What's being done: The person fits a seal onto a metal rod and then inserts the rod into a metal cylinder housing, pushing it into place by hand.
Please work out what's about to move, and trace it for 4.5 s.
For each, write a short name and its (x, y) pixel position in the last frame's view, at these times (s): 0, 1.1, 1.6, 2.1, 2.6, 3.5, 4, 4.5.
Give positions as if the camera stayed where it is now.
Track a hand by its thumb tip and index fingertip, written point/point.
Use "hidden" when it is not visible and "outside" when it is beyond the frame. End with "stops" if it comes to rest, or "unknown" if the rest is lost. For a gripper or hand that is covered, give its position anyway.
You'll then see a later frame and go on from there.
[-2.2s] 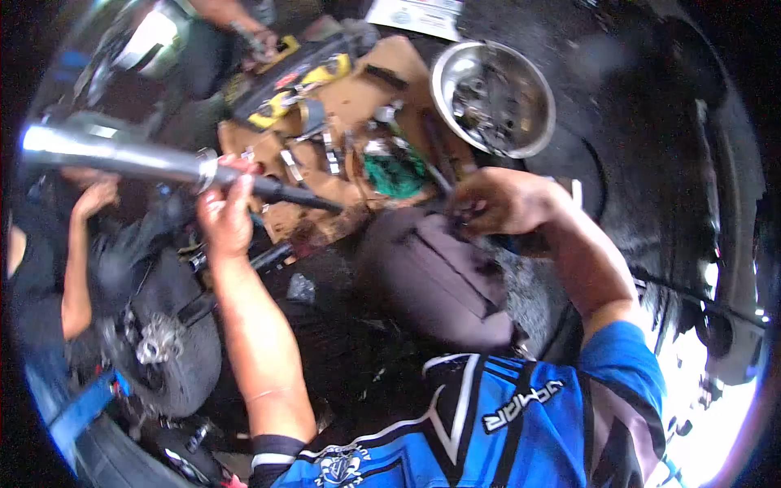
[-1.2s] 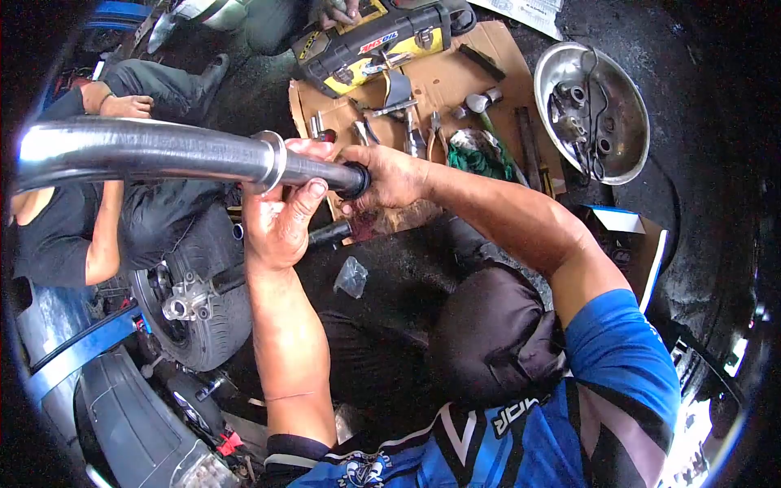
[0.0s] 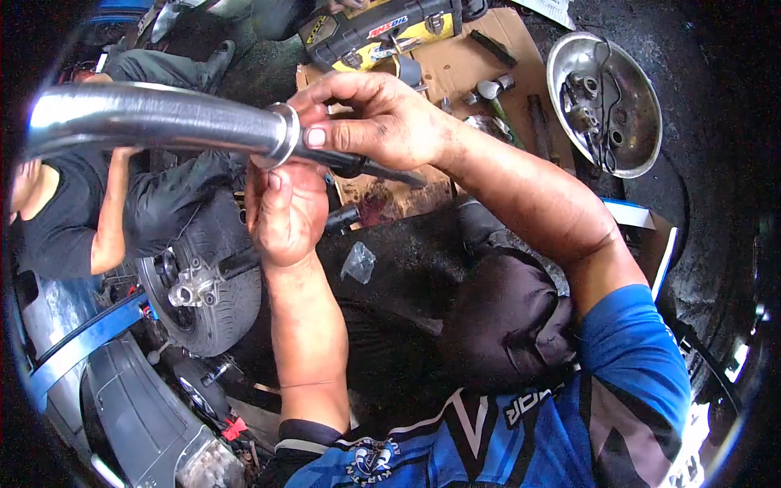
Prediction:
long steel steering rack rod: (266, 132) (281, 128) (268, 139) (286, 144) (284, 161) (286, 150) stops
black ring seal: (351, 167) (359, 157) (360, 157) (367, 160) (366, 166) (370, 161) stops
left hand: (274, 175)/(283, 105) (324, 160)/(321, 111) (342, 170)/(321, 125) (342, 168)/(336, 141) (350, 182)/(343, 158) (349, 180)/(340, 149) (353, 169)/(339, 148) (350, 172)/(335, 152)
right hand: (311, 141)/(292, 113) (376, 136)/(353, 115) (376, 166)/(369, 152) (373, 154)/(381, 148) (375, 163)/(380, 158) (393, 192)/(364, 178) (397, 184)/(382, 173) (390, 186)/(389, 168)

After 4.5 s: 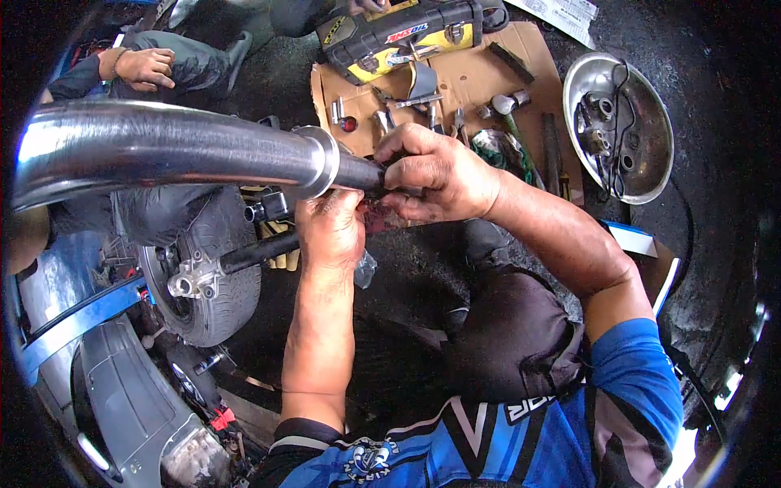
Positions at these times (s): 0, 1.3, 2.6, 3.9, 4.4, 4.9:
long steel steering rack rod: (299, 160) (282, 178) (281, 193) (288, 163) (309, 157) (305, 154)
black ring seal: (382, 178) (389, 185) (391, 192) (380, 179) (424, 170) (422, 164)
green rag: (506, 156) (506, 156) (506, 156) (506, 156) (506, 156) (484, 162)
black tape wrapping: hidden hidden (424, 184) hidden (447, 172) (460, 169)
left hand: (359, 185)/(345, 164) (349, 164)/(345, 152) (355, 161)/(353, 130) (77, 126)/(94, 91) (87, 129)/(96, 102) (86, 133)/(106, 105)
right hand: (398, 203)/(398, 185) (390, 161)/(390, 159) (389, 167)/(382, 159) (364, 215)/(359, 183) (410, 196)/(391, 168) (493, 154)/(490, 149)

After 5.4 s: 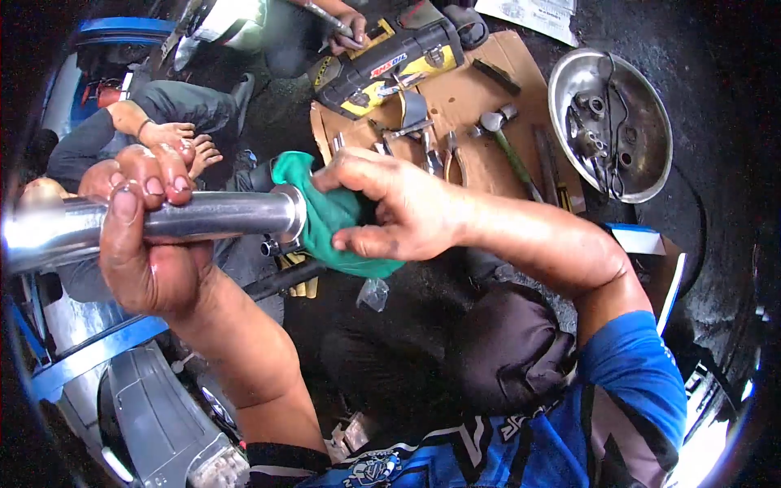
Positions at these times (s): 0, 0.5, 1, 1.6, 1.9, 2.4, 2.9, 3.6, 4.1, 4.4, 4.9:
long steel steering rack rod: (262, 213) (258, 230) (262, 221) (250, 207) (273, 211) (256, 218) (263, 220) (260, 222) (264, 222) (255, 221) (260, 228)
black ring seal: hidden hidden hidden (309, 211) (365, 213) (314, 213) (335, 216) (306, 218) (321, 219) (298, 216) (335, 221)
green rag: (332, 226) (353, 248) (358, 243) (452, 196) (471, 187) stops
left hand: (122, 203)/(119, 186) (135, 231)/(111, 211) (133, 253)/(124, 221) (118, 196)/(123, 176) (124, 209)/(122, 182) (132, 215)/(122, 195) (128, 222)/(128, 207) (127, 234)/(119, 201) (124, 233)/(123, 204) (129, 236)/(127, 212) (123, 246)/(122, 225)
right hand: (340, 237)/(318, 185) (316, 264)/(287, 234) (308, 260)/(289, 230) (428, 209)/(414, 156) (348, 249)/(342, 217) (300, 272)/(270, 196) (319, 264)/(314, 217) (290, 269)/(278, 219) (304, 256)/(303, 210) (283, 270)/(271, 214) (320, 261)/(308, 217)

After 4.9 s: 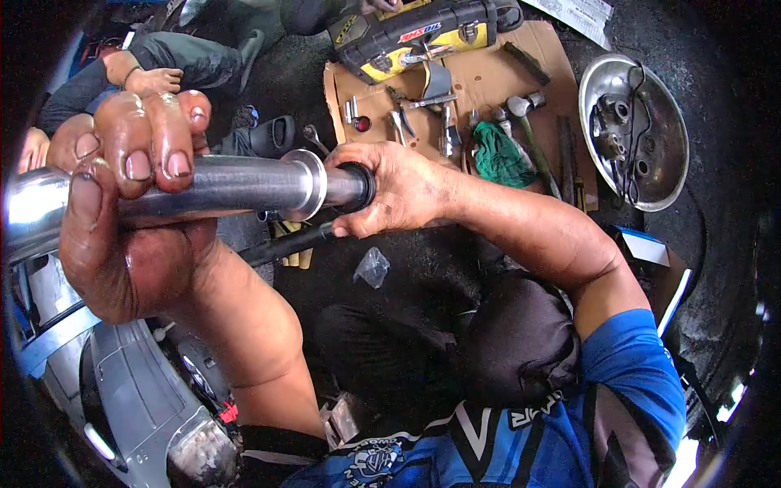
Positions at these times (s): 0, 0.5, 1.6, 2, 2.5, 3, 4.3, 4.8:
long steel steering rack rod: (283, 184) (286, 157) (317, 168) (267, 176) (291, 161) (292, 171) (296, 162) (314, 140)
black ring seal: (362, 187) (361, 174) (373, 159) (322, 152) (361, 160) (385, 170) (380, 180) (378, 168)
black tape wrapping: hidden hidden (335, 252) (305, 263) (336, 253) (341, 268) hidden hidden
left hand: (84, 201)/(83, 165) (126, 85)/(141, 67) (131, 12)/(142, 3) (100, 43)/(113, 41) (106, 27)/(128, 37) unknown
right hand: (343, 232)/(329, 179) (346, 212)/(340, 176) (346, 194)/(343, 160) (285, 199)/(298, 150) (333, 191)/(327, 145) (371, 199)/(351, 170) (350, 214)/(353, 171) (348, 183)/(366, 140)

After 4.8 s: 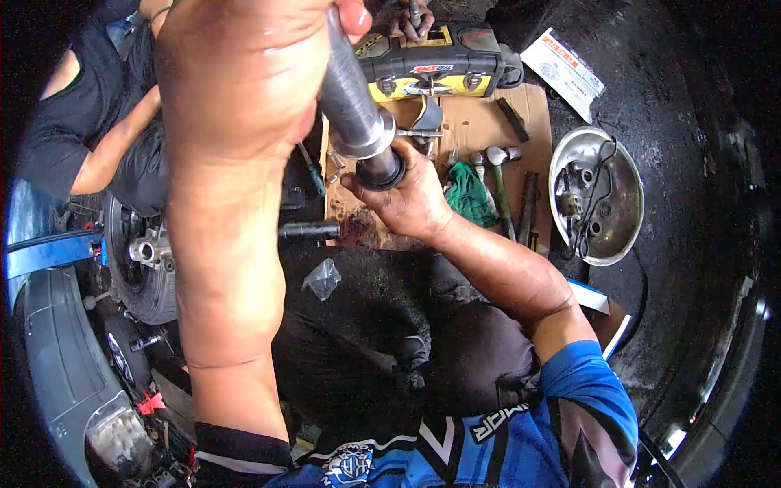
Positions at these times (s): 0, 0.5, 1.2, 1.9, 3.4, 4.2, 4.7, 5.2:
long steel steering rack rod: (360, 126) (361, 135) (465, 92) (519, 181) (535, 202) (526, 205) stops
black ring seal: (381, 174) (401, 156) (450, 114) (555, 168) (595, 195) (579, 201) (570, 201) (568, 202)
black tape wrapping: hidden hidden (382, 220) (401, 223) (421, 226) (457, 217) (386, 221) (385, 224)
left hand: outside outside (369, 54)/(343, 17) (460, 213)/(450, 195) (388, 238)/(382, 230) (459, 219)/(456, 207) (452, 215)/(452, 208) (445, 212)/(438, 206)
right hand: (350, 180)/(376, 147) (323, 185)/(354, 133) (466, 21)/(466, 20) (615, 110)/(608, 115) (653, 155)/(645, 163) (649, 177)/(637, 161) (644, 174)/(632, 162) (641, 180)/(630, 162)

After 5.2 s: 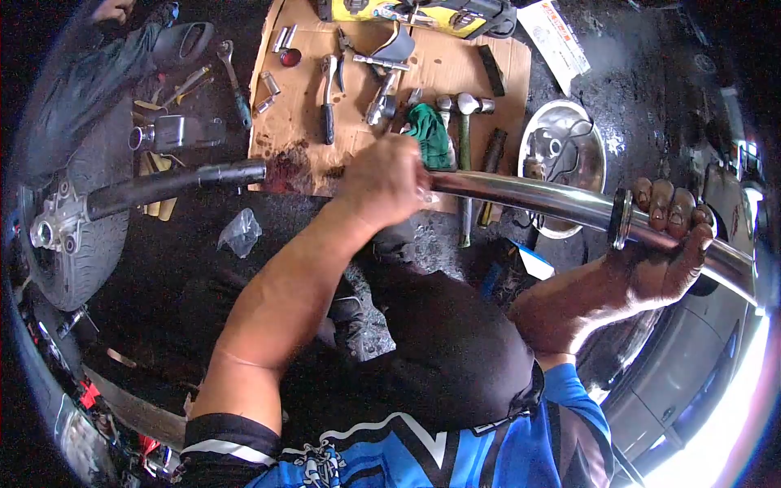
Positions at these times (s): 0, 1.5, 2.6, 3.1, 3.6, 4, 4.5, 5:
long steel steering rack rod: (555, 201) (552, 223) (530, 205) (550, 210) (563, 215) (529, 226) (499, 241) (518, 270)
black ring seal: (617, 218) (607, 244) (616, 230) (617, 230) (617, 231) (645, 271) hidden hidden
black tape wrapping: (336, 174) (310, 151) (321, 169) (335, 160) (352, 167) (358, 168) (338, 122) (366, 151)
left hand: (419, 168)/(410, 159) (434, 187)/(442, 180) (263, 205)/(259, 208) (188, 171)/(182, 159) (446, 194)/(442, 182) (487, 210)/(485, 205) (405, 153)/(416, 134) (346, 137)/(346, 128)
right hand: (706, 243)/(699, 217) (686, 306)/(696, 281) (684, 273)/(687, 251) (678, 254)/(679, 237) (674, 255)/(672, 221) (541, 244)/(570, 207) (522, 265)/(524, 248) (534, 297)/(543, 282)

